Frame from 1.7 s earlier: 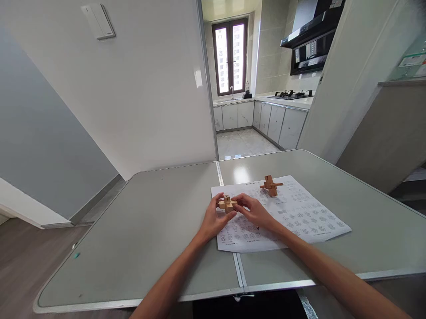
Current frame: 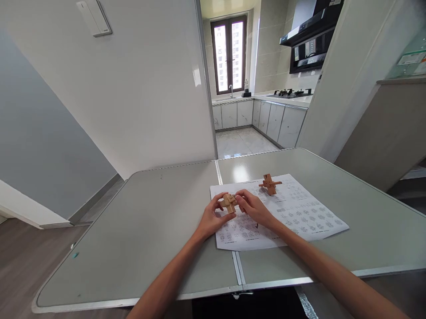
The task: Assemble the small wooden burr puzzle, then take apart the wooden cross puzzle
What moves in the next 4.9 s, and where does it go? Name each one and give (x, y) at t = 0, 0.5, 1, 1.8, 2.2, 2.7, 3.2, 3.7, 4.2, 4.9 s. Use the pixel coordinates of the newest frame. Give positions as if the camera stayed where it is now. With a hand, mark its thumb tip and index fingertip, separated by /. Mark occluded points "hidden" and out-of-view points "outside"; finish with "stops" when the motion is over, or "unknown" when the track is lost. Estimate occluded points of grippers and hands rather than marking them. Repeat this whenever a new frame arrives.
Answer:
left hand: (236, 215)/(229, 194) (236, 216)/(230, 194) (233, 216)/(230, 195) (231, 205)/(231, 197) (233, 211)/(231, 196) (225, 201)/(218, 190) (231, 206)/(227, 192) (233, 209)/(231, 196) (231, 205)/(227, 195) (232, 208)/(229, 200)
right hand: (238, 196)/(236, 200) (234, 201)/(236, 210) (234, 203)/(239, 215) (230, 208)/(234, 214) (229, 212)/(233, 218) (230, 210)/(239, 214) (228, 218)/(226, 196) (232, 210)/(227, 203) (232, 207)/(233, 207) (234, 205)/(232, 203)

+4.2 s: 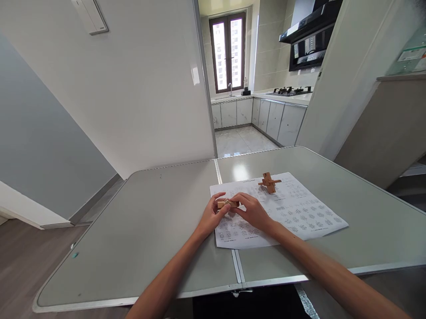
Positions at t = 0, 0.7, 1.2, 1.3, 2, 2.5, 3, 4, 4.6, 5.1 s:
small light wooden burr puzzle: (227, 205) (227, 204) (227, 204) (226, 203) (227, 204) (227, 204) (226, 205) (225, 201) (244, 190) (256, 184)
brown wooden cross puzzle: (269, 183) (269, 183) (269, 183) (269, 183) (269, 183) (269, 183) (269, 183) (269, 183) (269, 183) (277, 184)
left hand: (230, 204)/(226, 194) (231, 207)/(228, 199) (230, 211)/(224, 199) (229, 210)/(221, 198) (230, 213)/(224, 198) stops
right hand: (231, 206)/(232, 206) (233, 204)/(232, 202) (240, 193)/(241, 193) (239, 195)/(240, 196) (236, 201)/(235, 200) (235, 201)/(234, 199) (231, 207)/(226, 198) (232, 211)/(221, 207) (246, 196)/(238, 189) (257, 193)/(249, 188)

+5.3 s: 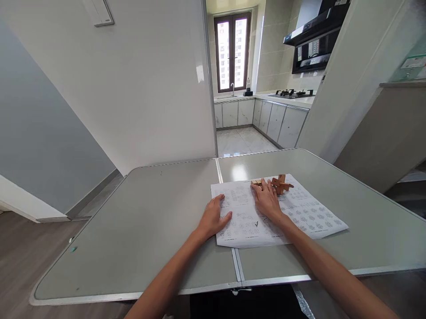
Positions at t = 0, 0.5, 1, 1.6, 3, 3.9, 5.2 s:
brown wooden cross puzzle: (281, 184) (281, 185) (282, 185) (280, 183) (285, 182) (237, 202) (231, 201)
left hand: (231, 213)/(226, 196) (231, 213)/(226, 197) (231, 214)/(227, 197) (231, 215)/(227, 197) (229, 211)/(227, 196) (234, 206)/(234, 205) (226, 201)/(224, 194)
right hand: (257, 191)/(251, 188) (254, 190)/(249, 185) (271, 183)/(269, 173) (281, 182)/(282, 174) (289, 179)/(290, 175) (241, 198)/(234, 193) (237, 205)/(238, 213)

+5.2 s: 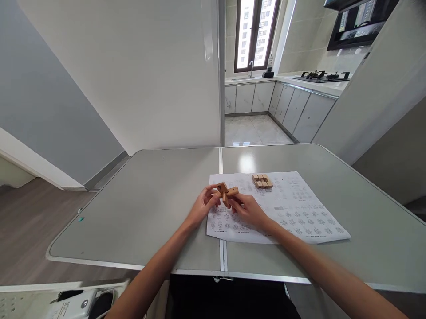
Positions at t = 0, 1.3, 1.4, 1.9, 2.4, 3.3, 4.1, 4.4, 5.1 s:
small light wooden burr puzzle: (262, 181) (262, 181) (262, 181) (262, 181) (262, 181) (262, 181) (262, 181) (262, 181) (228, 180)
brown notched wooden slat: hidden hidden hidden hidden hidden (224, 198) (255, 192) (247, 194) hidden
brown notched wooden slat: hidden hidden hidden hidden hidden (225, 182) (225, 188) stops
left hand: (218, 194)/(219, 186) (228, 196)/(227, 180) (227, 196)/(226, 179) (228, 196)/(226, 182) (232, 201)/(230, 186) (215, 178)/(217, 188) (216, 180)/(219, 191) (221, 183)/(221, 193) (216, 181)/(218, 190)
right hand: (230, 199)/(230, 207) (231, 194)/(231, 201) (231, 194)/(229, 199) (228, 194)/(227, 195) (228, 199)/(227, 182) (222, 206)/(223, 196) (260, 195)/(265, 204) (250, 195)/(258, 203) (229, 180)/(230, 175)

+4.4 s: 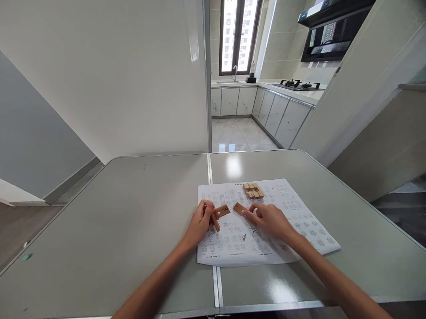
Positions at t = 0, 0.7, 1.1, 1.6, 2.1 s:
small light wooden burr puzzle: (253, 191) (220, 194) (213, 198) stops
brown wooden cross puzzle: (215, 216) (212, 216) (211, 219) (214, 222) (204, 222)
brown notched wooden slat: (222, 211) (218, 209) (215, 212) (220, 215) (245, 204)
left hand: (213, 202)/(213, 212) (208, 200)/(210, 208) (206, 200)/(210, 210) (211, 201)/(212, 213) (208, 202)/(204, 211)
right hand: (245, 211)/(252, 219) (222, 195)/(221, 188) (212, 206)/(218, 215) (224, 207)/(230, 219) (251, 200)/(257, 212)

